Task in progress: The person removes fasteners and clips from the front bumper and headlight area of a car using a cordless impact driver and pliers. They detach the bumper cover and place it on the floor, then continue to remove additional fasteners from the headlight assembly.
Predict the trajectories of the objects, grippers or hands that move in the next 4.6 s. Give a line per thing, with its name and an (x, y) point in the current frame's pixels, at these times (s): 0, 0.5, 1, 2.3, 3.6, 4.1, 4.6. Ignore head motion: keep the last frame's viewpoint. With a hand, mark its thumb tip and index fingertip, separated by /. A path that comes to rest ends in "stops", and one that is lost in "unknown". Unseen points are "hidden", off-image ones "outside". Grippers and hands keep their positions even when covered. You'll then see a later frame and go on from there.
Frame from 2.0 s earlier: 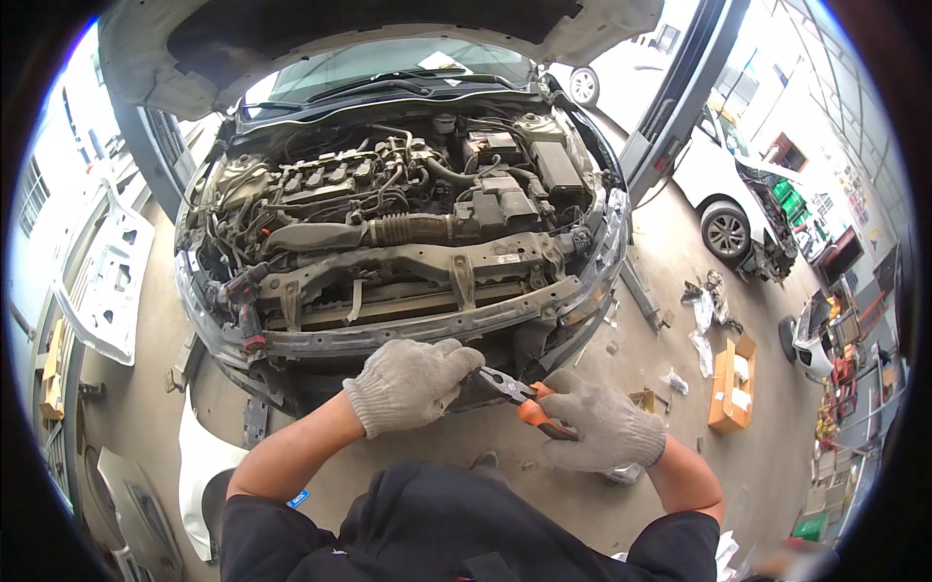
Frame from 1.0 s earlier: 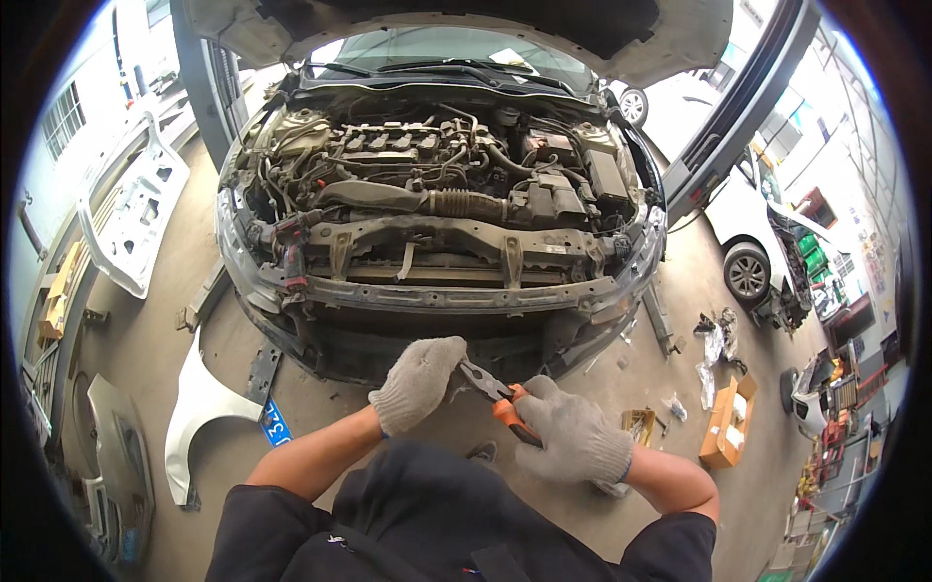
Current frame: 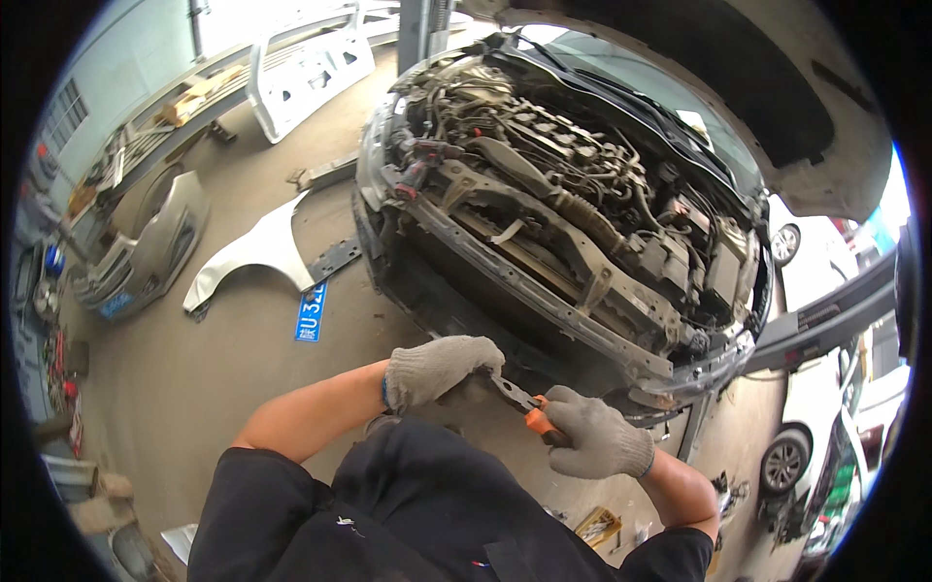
orange-handled pliers: (533, 410) (462, 380) (319, 309) (320, 123) (342, 93) (340, 81) (343, 80)
small black plastic clip: (485, 374) (401, 358) (263, 287) (303, 106) (347, 70) (342, 52) (343, 49)
left hand: (494, 361)/(486, 380) (408, 333)/(395, 363) (267, 266)/(260, 293) (305, 106)/(305, 105) (360, 57)/(354, 71) (341, 50)/(346, 52) (346, 43)/(348, 50)
right hand: (553, 452)/(551, 431) (490, 412)/(479, 395) (328, 335)/(317, 318) (316, 120)/(316, 123) (334, 92)/(341, 86) (325, 79)/(333, 80) (330, 79)/(338, 77)

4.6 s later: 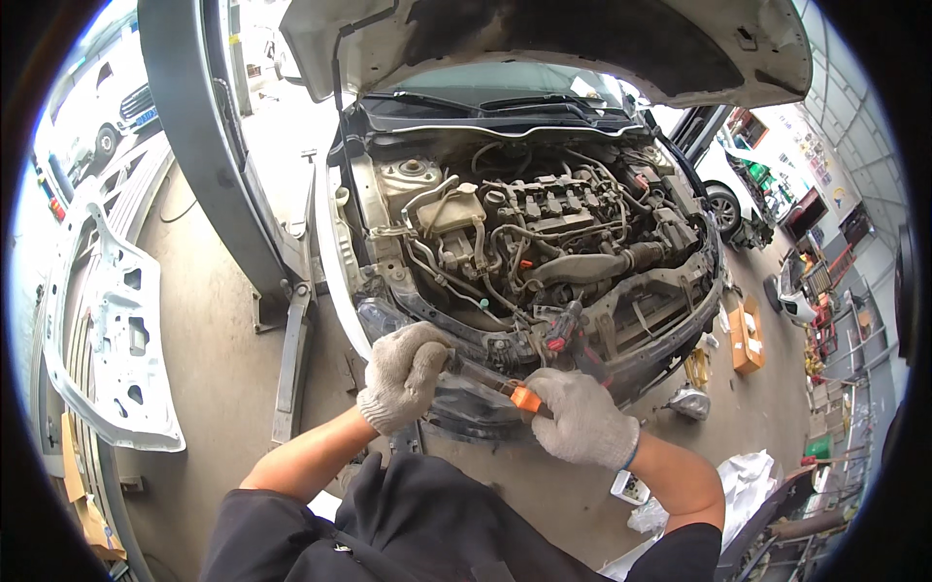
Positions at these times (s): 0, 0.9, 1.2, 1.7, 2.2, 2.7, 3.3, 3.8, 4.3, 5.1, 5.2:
orange-handled pliers: (518, 393) (528, 386) (554, 387) (611, 411) (610, 338) (615, 345) stops
small black plastic clip: (450, 359) (483, 362) (461, 359) (417, 376) (377, 391) (400, 393) (417, 405) (390, 369) (395, 358) stops
left hand: (443, 345)/(444, 349) (479, 358)/(476, 377) (465, 341)/(447, 369) (414, 358)/(412, 387) (366, 378)/(376, 397) (393, 382)/(403, 386) (420, 409)/(421, 407) (386, 367)/(392, 374) (392, 361)/(394, 370) (392, 357)/(398, 365) (390, 356)/(396, 362)
right hand: (537, 417)/(533, 400) (539, 402)/(533, 390) (547, 419)/(536, 413) (603, 425)/(601, 414) (607, 346)/(617, 339) (566, 359)/(568, 350) (427, 409)/(420, 398) (402, 372)/(398, 365) (421, 361)/(420, 353) (413, 346)/(416, 347) (405, 349)/(410, 350)

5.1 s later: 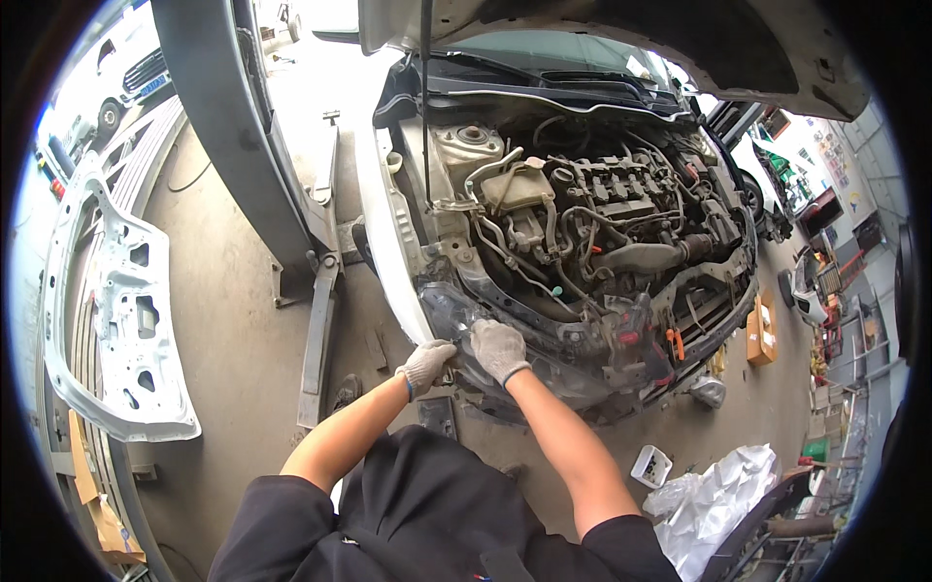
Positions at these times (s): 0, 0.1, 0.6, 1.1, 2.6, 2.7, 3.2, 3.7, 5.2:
red and black cordless driver: (644, 339) (644, 339) (644, 339) (644, 339) (605, 442) (592, 450) (557, 453) (552, 448) (537, 442)
small black plastic clip: (453, 343) (455, 341) (473, 345) (478, 354) (536, 384) (540, 383) (540, 381) (540, 378) (531, 372)
left hand: (455, 347)/(460, 355) (453, 347)/(458, 352) (471, 351)/(468, 348) (478, 359)/(478, 357) (535, 391)/(533, 394) (537, 387)/(536, 391) (540, 384)/(538, 394) (541, 384)/(539, 392) (525, 385)/(525, 386)
right hand: (478, 335)/(479, 335) (472, 339)/(474, 339) (478, 350)/(483, 350) (482, 358)/(491, 363) (593, 451)/(598, 432) (580, 458)/(585, 438) (544, 456)/(553, 442) (540, 448)/(548, 434) (522, 443)/(526, 429)

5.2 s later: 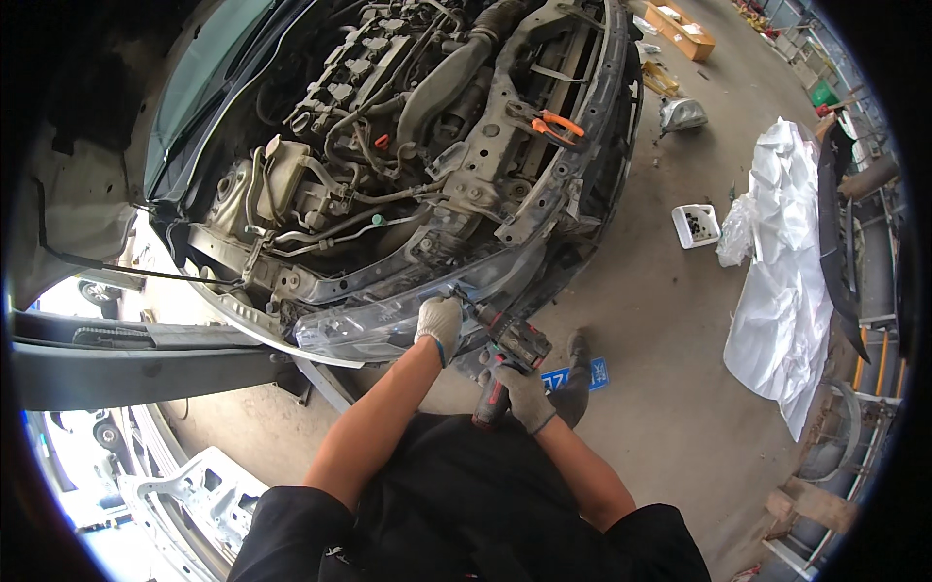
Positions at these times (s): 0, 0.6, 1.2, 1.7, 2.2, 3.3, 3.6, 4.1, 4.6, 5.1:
red and black cordless driver: (510, 358) (508, 358) (509, 357) (510, 357) (508, 358) (508, 351) (511, 348) (553, 354) (547, 357) (552, 364)
left hand: (462, 309)/(464, 308) (463, 306)/(467, 310) (464, 305)/(468, 315) (459, 304)/(466, 311) (461, 306)/(464, 312) (461, 308)/(464, 308) (467, 317)/(464, 314) (465, 296)/(467, 307) (470, 315)/(470, 324) (467, 288)/(458, 297)
right hand: (498, 370)/(493, 351) (495, 371)/(492, 350) (493, 370)/(491, 351) (492, 366)/(491, 350) (490, 372)/(487, 357) (494, 366)/(490, 338) (490, 362)/(489, 337) (538, 368)/(540, 357) (531, 373)/(532, 362) (535, 376)/(539, 366)

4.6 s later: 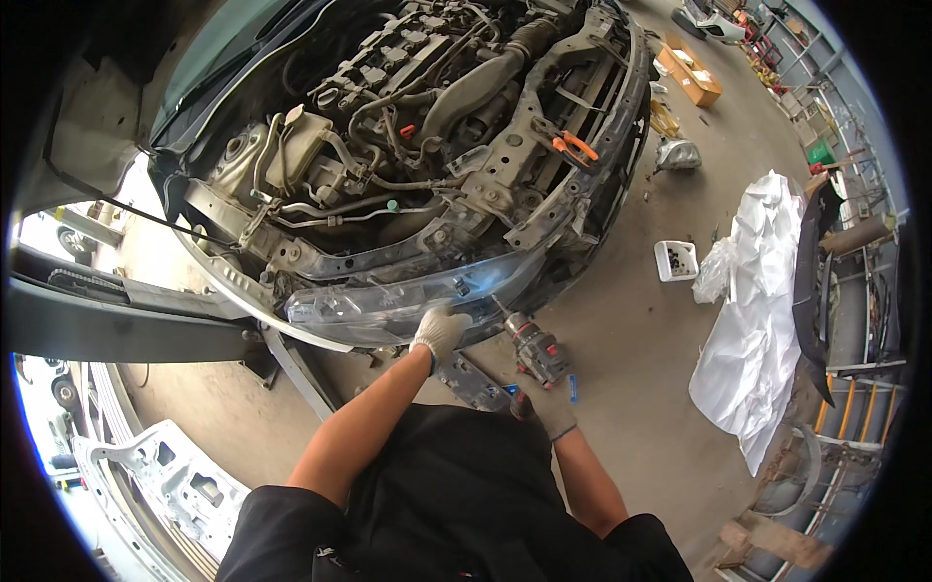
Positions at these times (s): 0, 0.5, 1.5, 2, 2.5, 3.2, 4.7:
red and black cordless driver: (536, 361) (541, 367) (497, 363) (488, 369) (502, 371) (524, 192) (522, 195)
small black plastic clip: (462, 285) (456, 285) (377, 377) (372, 374) (387, 365) hidden hidden
left hand: (467, 312)/(464, 321) (466, 286)/(454, 294) (379, 384)/(377, 371) (374, 384)/(371, 366) (384, 371)/(387, 357) (371, 367)/(380, 361) (338, 437)/(340, 430)
right hand: (519, 374)/(521, 364) (524, 378)/(528, 368) (492, 384)/(492, 372) (484, 389)/(482, 378) (495, 392)/(498, 382) (534, 207)/(545, 171) (557, 227)/(572, 191)

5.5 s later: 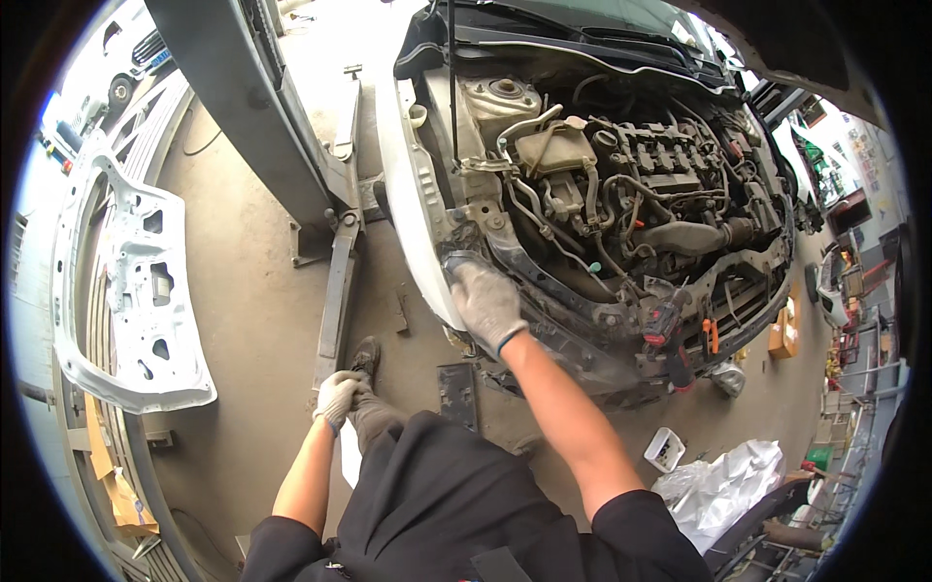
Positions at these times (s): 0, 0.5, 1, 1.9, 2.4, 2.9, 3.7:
orange-handled pliers: (709, 332) (709, 332) (709, 332) (709, 332) (706, 326) (721, 342) (586, 426)
small black plastic clip: hidden hidden hidden (550, 384) (522, 364) (529, 359) (519, 418)
left hand: (356, 383)/(362, 377) (322, 384)/(321, 388) (406, 370)/(412, 371) (546, 392)/(550, 380) (523, 373)/(531, 378) (526, 362)/(534, 373) (513, 410)/(518, 415)
right hand: (457, 282)/(463, 277) (619, 383)/(634, 371) (634, 348)/(641, 358) (551, 390)/(550, 380) (703, 337)/(713, 334) (719, 347)/(716, 338) (610, 449)/(604, 434)

